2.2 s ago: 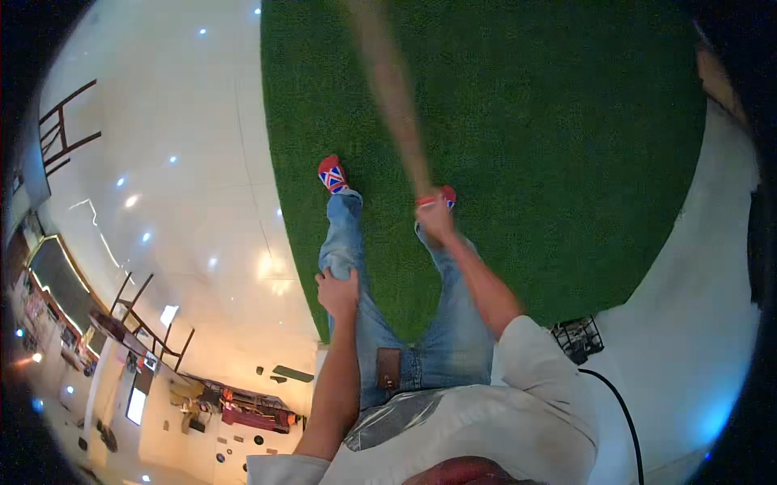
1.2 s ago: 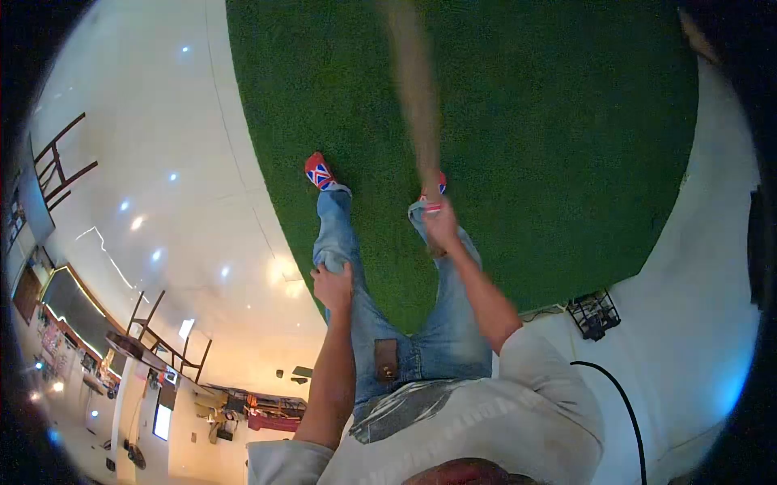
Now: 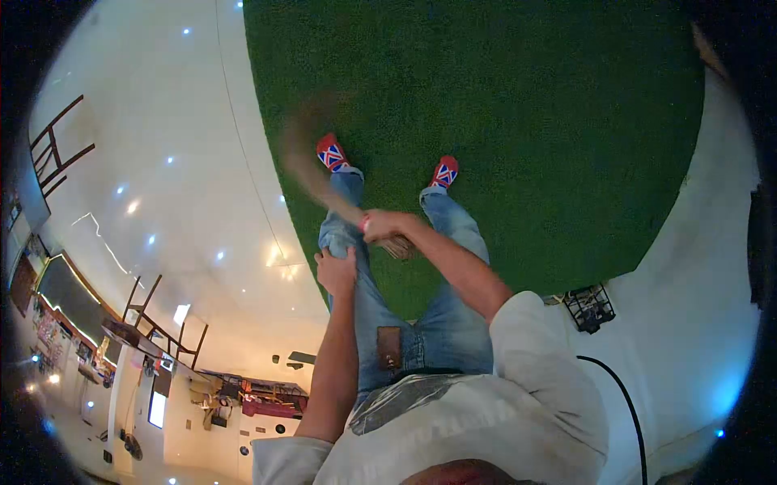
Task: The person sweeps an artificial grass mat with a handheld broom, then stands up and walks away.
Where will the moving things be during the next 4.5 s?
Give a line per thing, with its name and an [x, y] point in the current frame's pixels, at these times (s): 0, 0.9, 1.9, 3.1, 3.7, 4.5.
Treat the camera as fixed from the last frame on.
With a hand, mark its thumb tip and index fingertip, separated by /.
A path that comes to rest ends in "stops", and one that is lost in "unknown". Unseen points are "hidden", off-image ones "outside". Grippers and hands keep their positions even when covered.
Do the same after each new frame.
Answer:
handheld stick broom: [310, 179] [381, 255] [371, 262] [533, 164] [232, 279] [204, 247]
left hand: [350, 250]/[323, 250] [377, 265]/[349, 266] [376, 280]/[357, 267] [392, 288]/[369, 278] [354, 266]/[344, 250] [315, 261]/[317, 249]
right hand: [368, 242]/[370, 236] [451, 264]/[443, 254] [456, 282]/[433, 256] [519, 239]/[534, 217] [283, 278]/[256, 262] [273, 234]/[249, 213]

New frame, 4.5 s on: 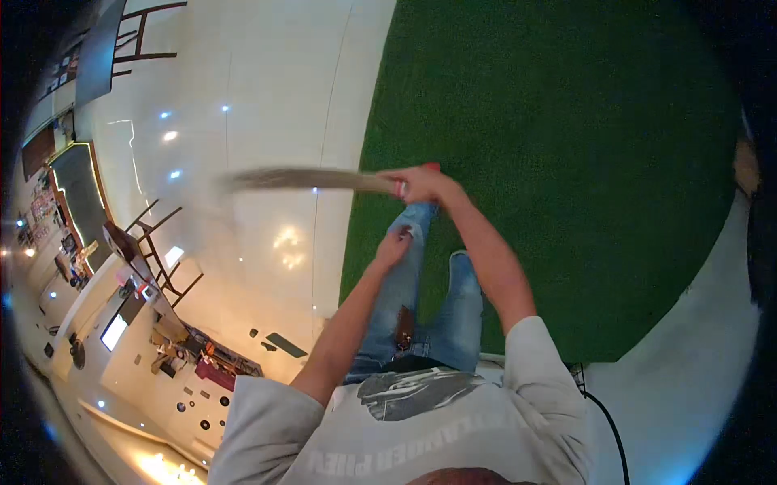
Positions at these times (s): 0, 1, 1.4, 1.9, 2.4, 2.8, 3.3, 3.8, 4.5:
handheld stick broom: [330, 179] [493, 230] [565, 266] [425, 222] [539, 245] [324, 222] [483, 188] [333, 137] [480, 202]
left hand: [409, 236]/[409, 228] [458, 304]/[455, 295] [471, 317]/[469, 309] [429, 322]/[428, 315] [413, 302]/[390, 289] [391, 279]/[369, 266] [349, 256]/[347, 251] [365, 241]/[366, 237] [408, 271]/[405, 266]
right hand: [404, 196]/[386, 172] [523, 269]/[521, 247] [528, 297]/[543, 289] [447, 263]/[445, 237] [501, 258]/[513, 256] [372, 243]/[357, 221] [445, 199]/[450, 197] [376, 204]/[380, 169] [506, 250]/[502, 226]

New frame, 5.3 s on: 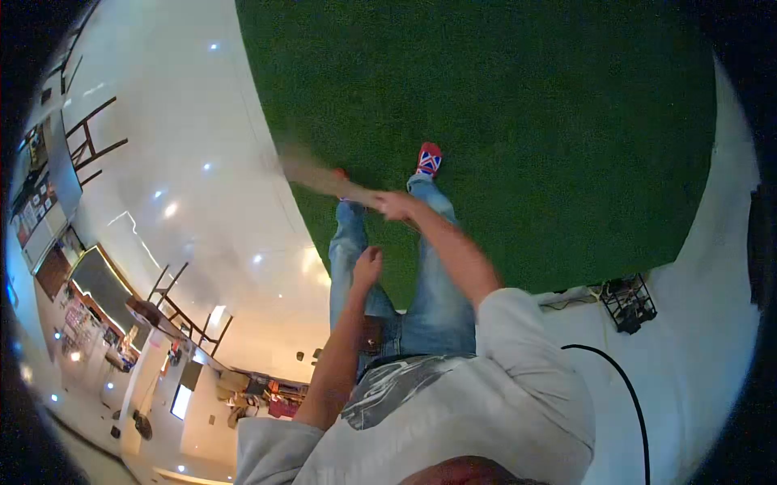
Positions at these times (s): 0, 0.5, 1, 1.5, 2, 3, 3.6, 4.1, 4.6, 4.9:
handheld stick broom: [338, 187] [453, 135] [251, 227] [459, 170] [296, 254] [319, 282] [456, 191] [339, 213] [442, 184] [313, 277]
left hand: [379, 251]/[377, 247] [340, 254]/[343, 249] [317, 264]/[321, 259] [327, 275]/[321, 264] [354, 288]/[344, 275] [359, 291]/[357, 282] [358, 295]/[355, 285] [361, 290]/[359, 282] [357, 297]/[357, 288] [362, 297]/[361, 289]
right hand: [384, 217]/[370, 201] [437, 204]/[455, 186] [285, 221]/[271, 212] [438, 223]/[457, 207] [331, 252]/[314, 244] [375, 290]/[363, 278] [432, 235]/[440, 227] [401, 273]/[396, 250] [440, 231]/[438, 227] [354, 279]/[345, 269]

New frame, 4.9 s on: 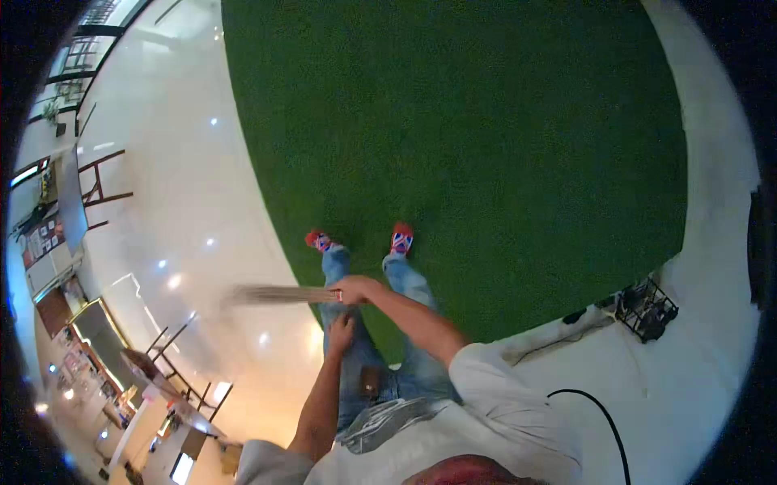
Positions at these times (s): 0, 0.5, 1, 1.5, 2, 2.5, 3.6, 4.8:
handheld stick broom: [297, 295] [507, 220] [253, 319] [469, 233] [302, 292] [403, 237] [508, 250] [515, 260]
left hand: [352, 321]/[351, 315] [354, 320]/[355, 313] [344, 338]/[347, 333] [360, 354]/[340, 346] [375, 351]/[355, 351] [384, 358]/[361, 356] [394, 358]/[372, 359] [394, 373]/[373, 376]
right hand: [341, 297]/[332, 287] [469, 259]/[473, 254] [298, 318]/[280, 305] [454, 282]/[458, 277] [327, 323]/[323, 313] [427, 301]/[429, 287] [486, 304]/[499, 290] [488, 298]/[493, 301]

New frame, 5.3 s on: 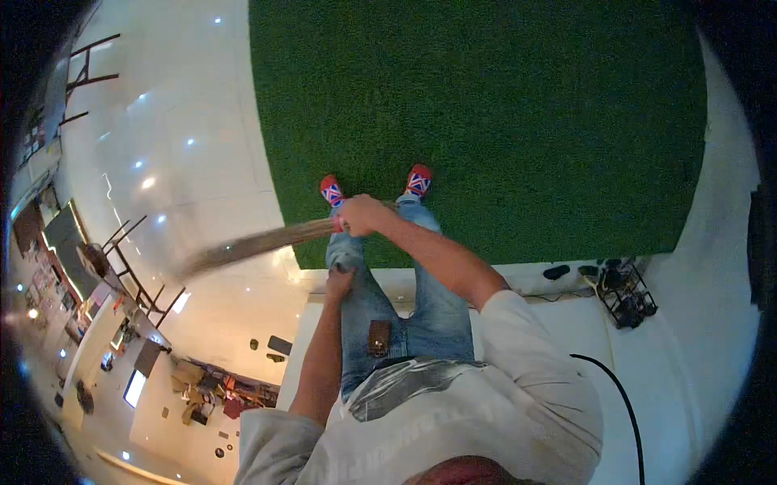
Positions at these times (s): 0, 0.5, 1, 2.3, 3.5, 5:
handheld stick broom: [285, 236] [500, 159] [228, 222] [333, 241] hidden [533, 90]
left hand: [354, 271]/[337, 266] [351, 284]/[321, 263] [318, 282]/[296, 259] [379, 284]/[372, 277] unknown
right hand: [356, 227]/[352, 217] [459, 190]/[462, 199] [279, 212]/[282, 206] [380, 240]/[384, 236] unknown

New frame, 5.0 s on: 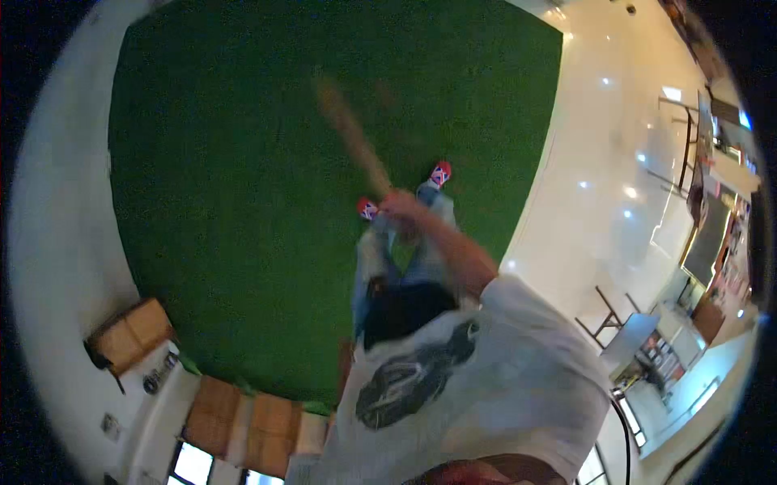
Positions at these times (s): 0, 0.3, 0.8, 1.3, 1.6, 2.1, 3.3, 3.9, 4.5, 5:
handheld stick broom: [362, 150] [371, 151] [499, 135] [484, 138] [391, 128] [558, 203] [496, 110] [493, 106] [503, 136] [559, 204]
left hand: [352, 286]/[351, 280] [331, 274]/[331, 271] [348, 273]/[345, 266] [351, 270]/[349, 265] [340, 265]/[338, 263] [377, 227]/[375, 225] [349, 161]/[351, 162] [355, 158]/[354, 160] [368, 166]/[369, 167] [394, 181]/[394, 180]
right hand: [380, 215]/[383, 207] [371, 185]/[369, 186] [518, 155]/[516, 155] [476, 197]/[479, 193] [394, 165]/[400, 150] [540, 201]/[537, 203] [473, 151]/[480, 150] [475, 126]/[477, 126] [485, 176]/[493, 173] [532, 211]/[542, 217]

